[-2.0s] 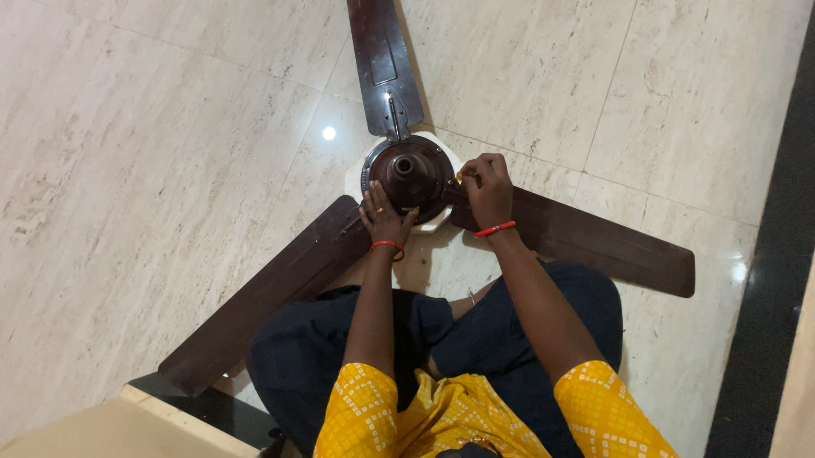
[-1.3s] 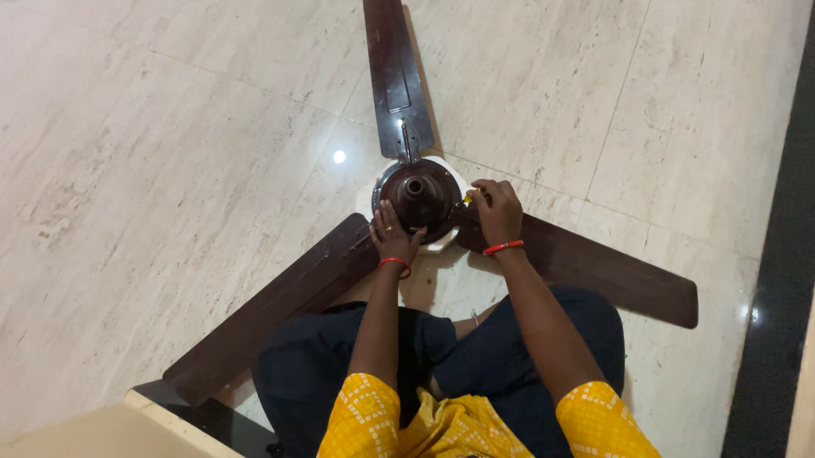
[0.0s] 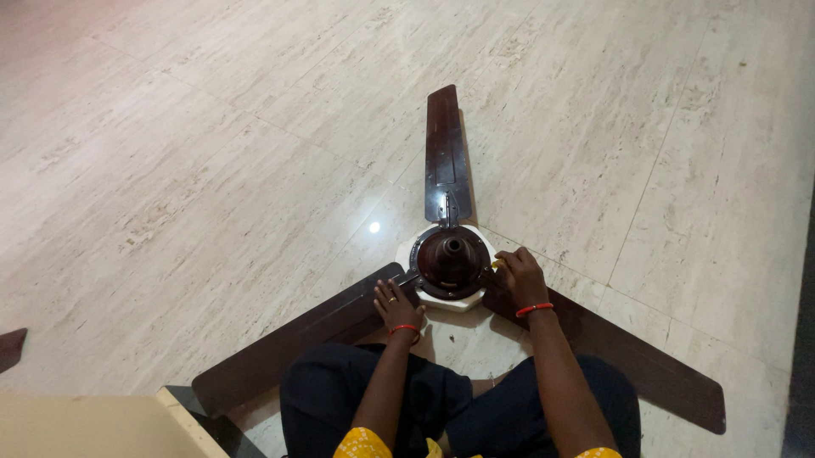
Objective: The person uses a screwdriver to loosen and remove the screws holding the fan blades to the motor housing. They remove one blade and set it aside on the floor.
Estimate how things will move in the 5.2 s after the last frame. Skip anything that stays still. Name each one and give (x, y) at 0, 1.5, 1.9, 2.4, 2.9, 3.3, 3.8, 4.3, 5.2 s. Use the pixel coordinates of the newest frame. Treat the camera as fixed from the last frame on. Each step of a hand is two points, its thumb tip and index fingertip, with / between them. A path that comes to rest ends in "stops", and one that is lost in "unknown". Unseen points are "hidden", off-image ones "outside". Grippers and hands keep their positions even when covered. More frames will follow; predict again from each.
right hand: (500, 263)/(498, 255) (498, 264)/(514, 264) (508, 264)/(513, 254) (503, 259)/(502, 247) (497, 259)/(502, 249) (498, 256)/(499, 238) (496, 254)/(499, 241) (501, 253)/(500, 242) (502, 250)/(514, 261)

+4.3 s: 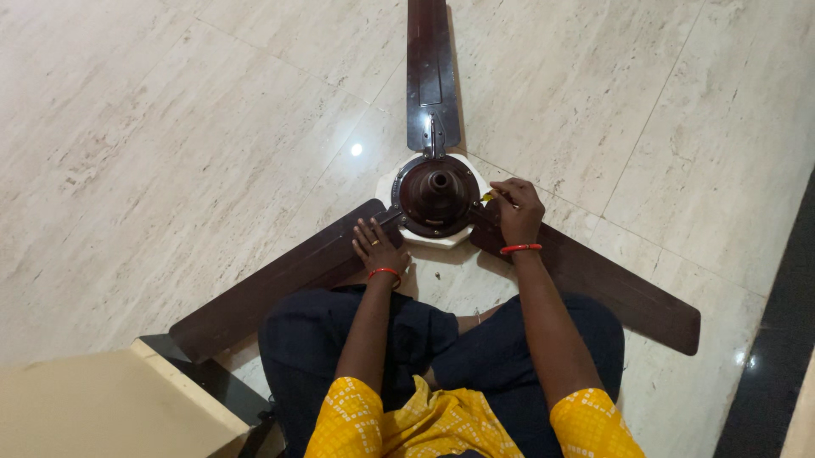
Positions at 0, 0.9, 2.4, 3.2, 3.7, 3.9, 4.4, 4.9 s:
yellow-handled screwdriver: (490, 196) (494, 201) (498, 209) (487, 216) (499, 210) (494, 213) stops
left hand: (410, 253)/(369, 220) (413, 252)/(372, 220) (412, 251)/(373, 220) (410, 256)/(381, 226) stops
right hand: (495, 193)/(495, 181) (496, 190)/(508, 201) (498, 204)/(514, 211) (482, 218)/(495, 228) (493, 211)/(503, 212) (491, 212)/(499, 217) stops

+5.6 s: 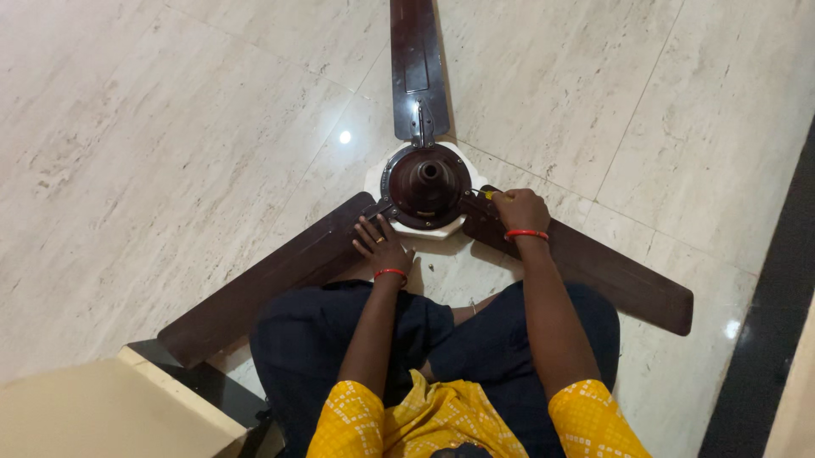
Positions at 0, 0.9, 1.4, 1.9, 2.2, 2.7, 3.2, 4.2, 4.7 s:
left hand: (415, 249)/(377, 215) (414, 245)/(377, 213) (476, 225)/(476, 192) (484, 200)/(489, 184) (486, 200)/(482, 188) (430, 250)/(425, 226) (432, 250)/(425, 225) (490, 184)/(504, 160) (487, 182)/(487, 161)
right hand: (496, 195)/(500, 202) (482, 197)/(492, 201) (489, 197)/(490, 190) (481, 196)/(495, 189) (485, 184)/(494, 177) (485, 178)/(490, 175) (478, 186)/(483, 180) (489, 185)/(490, 180) (490, 183)/(503, 161)

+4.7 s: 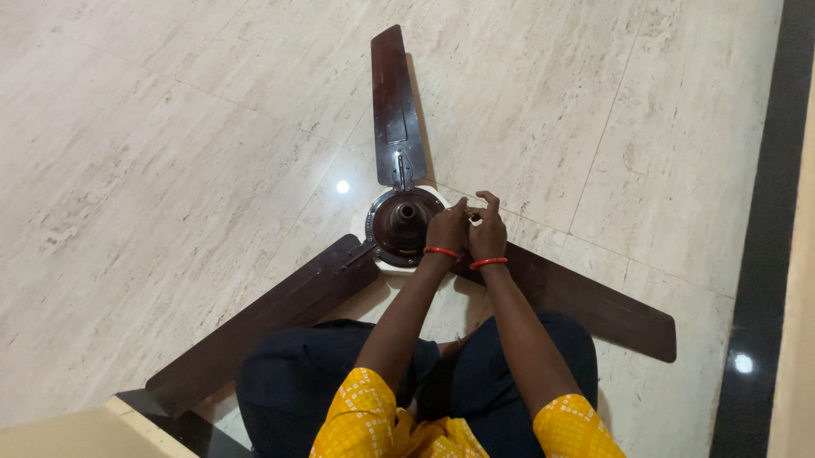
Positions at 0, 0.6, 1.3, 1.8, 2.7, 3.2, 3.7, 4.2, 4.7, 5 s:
yellow-handled screwdriver: (471, 215) (465, 213) (463, 212) (465, 214) (465, 212) (458, 214) (455, 216) (458, 215) (460, 219) (512, 200)
left hand: (466, 216)/(465, 197) (475, 218)/(460, 210) (472, 215)/(465, 210) (468, 212)/(461, 204) (466, 213)/(455, 209) (455, 218)/(454, 195) (452, 219)/(450, 211) (455, 223)/(451, 209) (451, 225)/(452, 209) (438, 227)/(446, 218)
right hand: (467, 216)/(477, 196) (476, 211)/(468, 204) (470, 218)/(469, 195) (469, 215)/(483, 193) (469, 218)/(471, 199) (457, 214)/(463, 205) (454, 215)/(455, 203) (462, 211)/(462, 201) (466, 208)/(469, 200) (533, 191)/(541, 185)

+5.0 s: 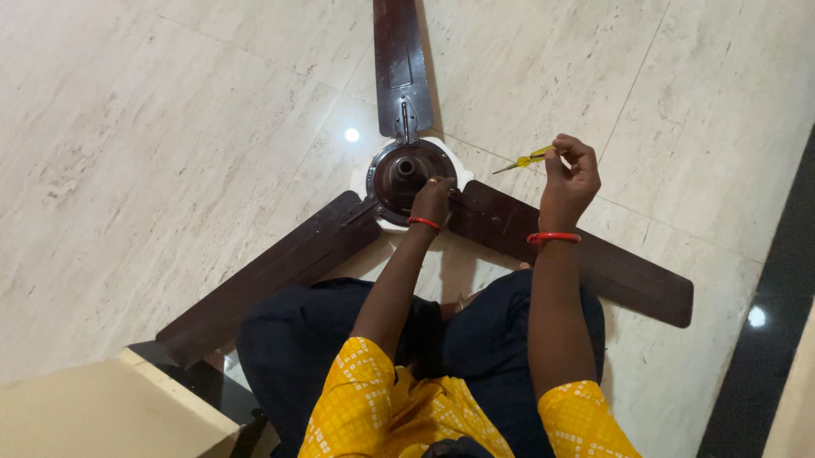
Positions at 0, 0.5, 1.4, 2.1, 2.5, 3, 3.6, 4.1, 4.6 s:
yellow-handled screwdriver: (523, 162) (523, 166) (494, 215) (492, 217) (490, 216) (491, 218) (489, 219) (536, 224) (524, 234)
left hand: (445, 189)/(453, 180) (455, 191)/(451, 192) (416, 258)/(416, 257) (420, 258)/(415, 249) (417, 255)/(416, 245) (417, 259)/(422, 241) (414, 256)/(418, 240) (423, 252)/(427, 232) (481, 225)/(488, 206)
right hand: (548, 152)/(557, 144) (545, 153)/(553, 145) (505, 198)/(509, 191) (499, 199)/(503, 191) (498, 200)/(501, 192) (497, 200)/(500, 193) (497, 204)/(498, 195) (559, 189)/(553, 184) (540, 189)/(536, 186)

